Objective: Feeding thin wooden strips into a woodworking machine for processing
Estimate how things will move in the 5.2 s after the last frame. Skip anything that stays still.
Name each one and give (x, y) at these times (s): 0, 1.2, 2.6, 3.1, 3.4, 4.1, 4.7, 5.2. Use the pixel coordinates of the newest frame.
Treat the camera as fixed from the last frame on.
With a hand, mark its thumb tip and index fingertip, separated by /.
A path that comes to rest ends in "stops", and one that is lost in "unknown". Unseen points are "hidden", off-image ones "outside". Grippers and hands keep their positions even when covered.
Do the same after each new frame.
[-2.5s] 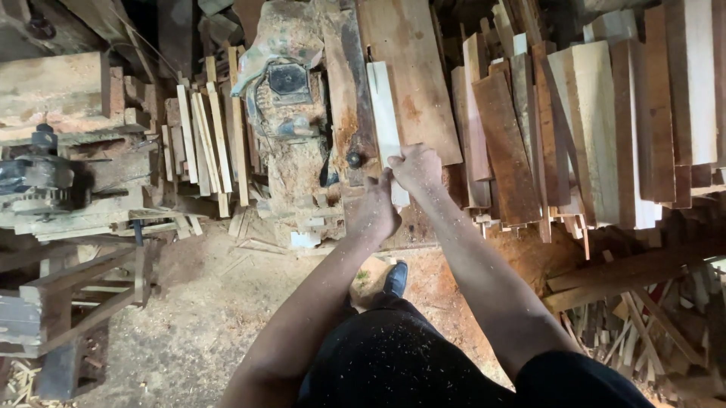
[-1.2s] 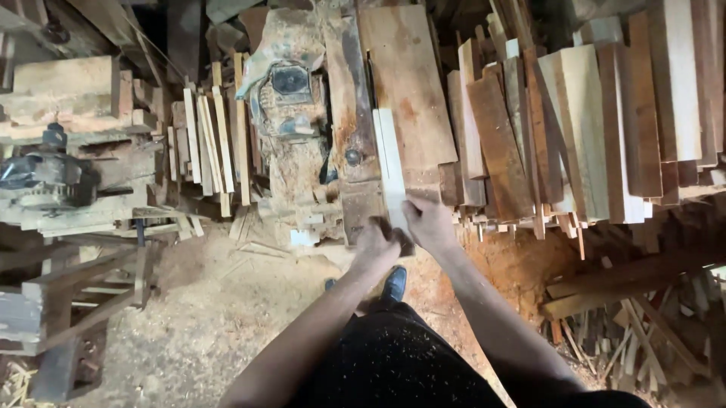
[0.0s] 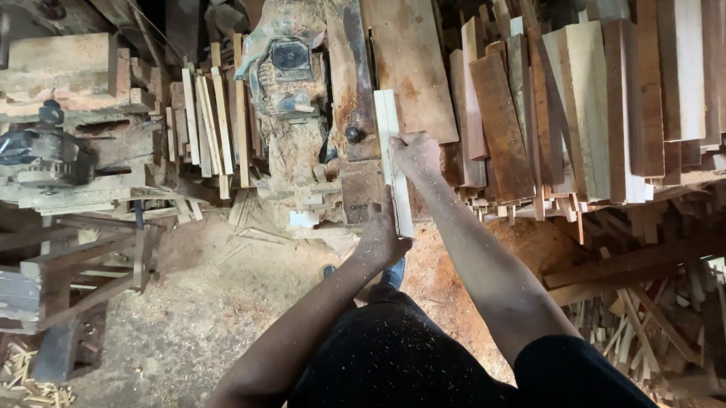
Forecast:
pale wooden strip: (394, 163) (391, 133) (393, 161) (456, 128) (405, 159) (388, 159) (386, 148) (385, 129)
left hand: (412, 242)/(384, 188) (398, 207)/(384, 158) (410, 216)/(402, 218) (455, 176)/(436, 165) (403, 190)/(397, 188) (404, 236)/(380, 199) (395, 228)/(384, 181) (400, 204)/(383, 157)
right hand: (389, 141)/(392, 139) (385, 113)/(390, 113) (396, 183)/(403, 181) (457, 144)/(460, 137) (406, 171)/(409, 167) (376, 155)/(385, 158) (377, 143)/(385, 145) (375, 124)/(385, 125)

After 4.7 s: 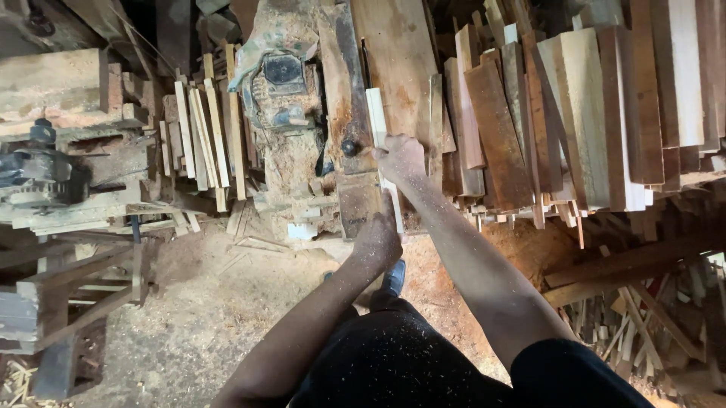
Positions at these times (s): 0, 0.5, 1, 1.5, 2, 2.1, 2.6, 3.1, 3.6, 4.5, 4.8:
pale wooden strip: (385, 160) (383, 140) (378, 119) (376, 100) (384, 162) (386, 171) (397, 106) (384, 167) (386, 171) (384, 160) (382, 150)
left hand: (397, 241)/(384, 193) (401, 217)/(382, 170) (396, 186)/(382, 145) (383, 162)/(377, 147) (401, 210)/(385, 211) (396, 219)/(383, 213) (392, 190)/(388, 182) (412, 236)/(386, 206) (415, 249)/(378, 194) (392, 238)/(385, 190) (393, 229)/(382, 177)
right hand: (376, 154)/(383, 155) (373, 134)/(383, 135) (382, 141)/(383, 138) (375, 121)/(375, 118) (392, 193)/(392, 192) (398, 197)/(391, 192) (384, 119)/(389, 126) (375, 154)/(380, 150) (375, 150)/(381, 145) (376, 133)/(382, 129) (375, 125)/(378, 123)

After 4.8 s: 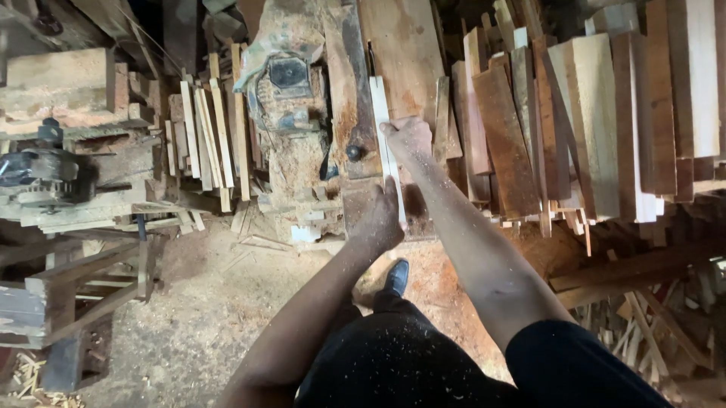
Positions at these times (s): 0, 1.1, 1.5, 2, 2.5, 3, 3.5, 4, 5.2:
pale wooden strip: (388, 152) (378, 105) (396, 177) (441, 146) (430, 153) (442, 155) (386, 147) (168, 137) (174, 110)
brownish wooden offcut strip: (441, 133) (441, 133) (441, 133) (441, 133) (441, 133) (446, 148) (396, 137) (189, 123) (182, 108)
thin white wooden strip: hidden hidden hidden (451, 140) (466, 147) (462, 146) (410, 133) (211, 124) (190, 109)
left hand: (398, 232)/(388, 179) (385, 180)/(382, 143) (406, 225)/(398, 215) (437, 192)/(431, 185) (427, 202)/(418, 190) (453, 202)/(418, 186) (399, 210)/(392, 195) (227, 185)/(225, 178) (291, 137)/(294, 132)
right hand: (381, 126)/(385, 123) (380, 120)/(383, 119) (392, 195)/(402, 189) (438, 174)/(454, 157) (460, 188)/(456, 184) (453, 197)/(449, 193) (394, 216)/(396, 204) (229, 191)/(236, 180) (296, 155)/(293, 134)

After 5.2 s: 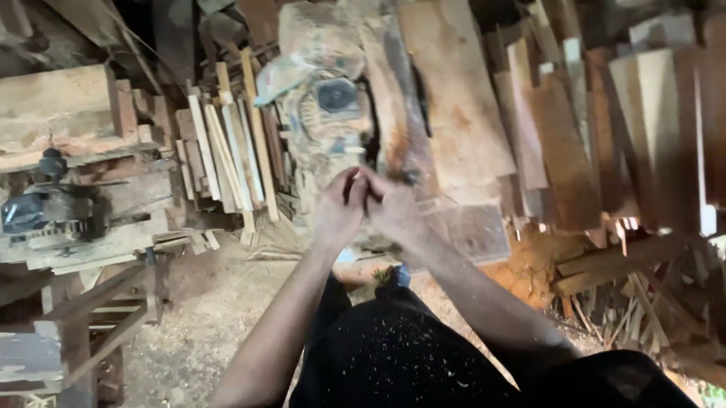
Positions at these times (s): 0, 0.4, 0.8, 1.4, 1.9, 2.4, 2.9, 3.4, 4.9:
wide pale wooden board: (662, 136) (662, 136) (662, 136) (662, 136) (662, 136) (662, 136) (662, 136) (662, 136) (655, 120)
left hand: (361, 177)/(358, 168) (417, 179)/(413, 160) (412, 176)/(409, 176) (416, 179)/(410, 177) (412, 191)/(401, 181) (421, 208)/(397, 188) (425, 209)/(402, 188) (418, 183)/(415, 178) (614, 185)/(617, 175)
right hand: (362, 192)/(356, 169) (422, 161)/(420, 157) (420, 165)/(414, 163) (427, 163)/(420, 159) (407, 158)/(408, 152) (420, 166)/(422, 156) (414, 160)/(414, 153) (425, 164)/(419, 157) (656, 164)/(645, 157)

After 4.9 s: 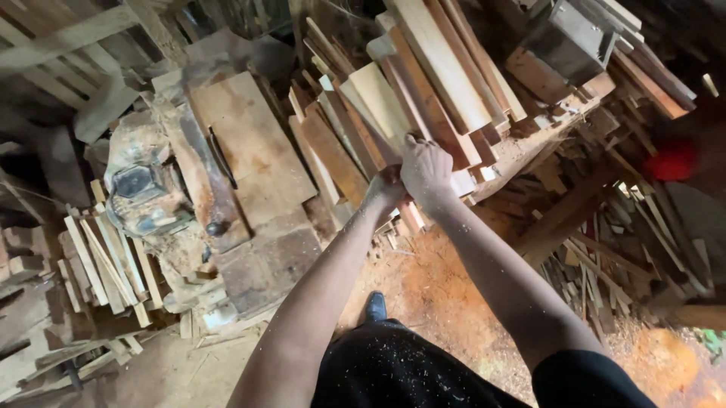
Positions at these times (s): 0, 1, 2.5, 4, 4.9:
wide pale wooden board: (388, 119) (314, 213) (258, 243) (240, 223) (251, 199)
left hand: (407, 178)/(411, 169) (328, 242)/(324, 242) (283, 275)/(277, 271) (272, 291)/(251, 251) (270, 266)/(256, 233)
right hand: (408, 152)/(406, 149) (313, 197)/(316, 183) (235, 264)/(269, 246) (244, 228)/(268, 219) (276, 213)/(281, 209)

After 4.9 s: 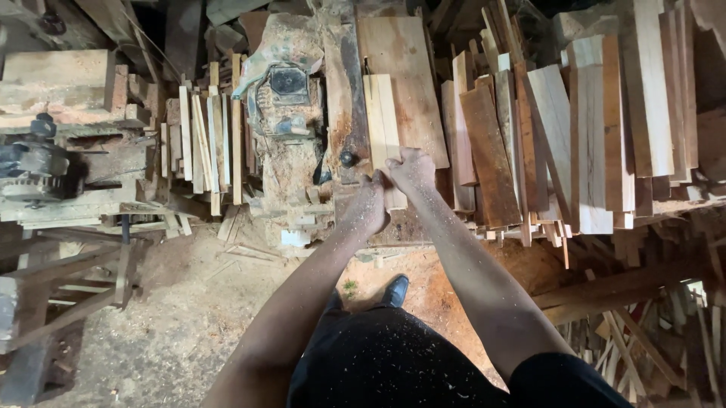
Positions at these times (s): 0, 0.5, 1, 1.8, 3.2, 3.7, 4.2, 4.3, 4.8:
wide pale wooden board: (385, 142) (379, 131) (378, 117) (391, 188) (389, 183) (389, 173) (387, 158) (387, 153) (385, 138)
left hand: (379, 212)/(378, 176) (371, 193)/(370, 165) (369, 182)/(372, 154) (387, 229)/(383, 231) (394, 258)/(381, 208) (391, 248)/(381, 198) (389, 228)/(381, 181) (388, 226)/(379, 177) (385, 206)/(379, 164)
right hand: (384, 164)/(388, 162) (379, 155)/(384, 155) (383, 139)/(385, 137) (414, 207)/(403, 199) (389, 171)/(392, 173) (391, 158)/(394, 162) (383, 178)/(396, 180) (384, 173)/(396, 177) (381, 157)/(389, 159)

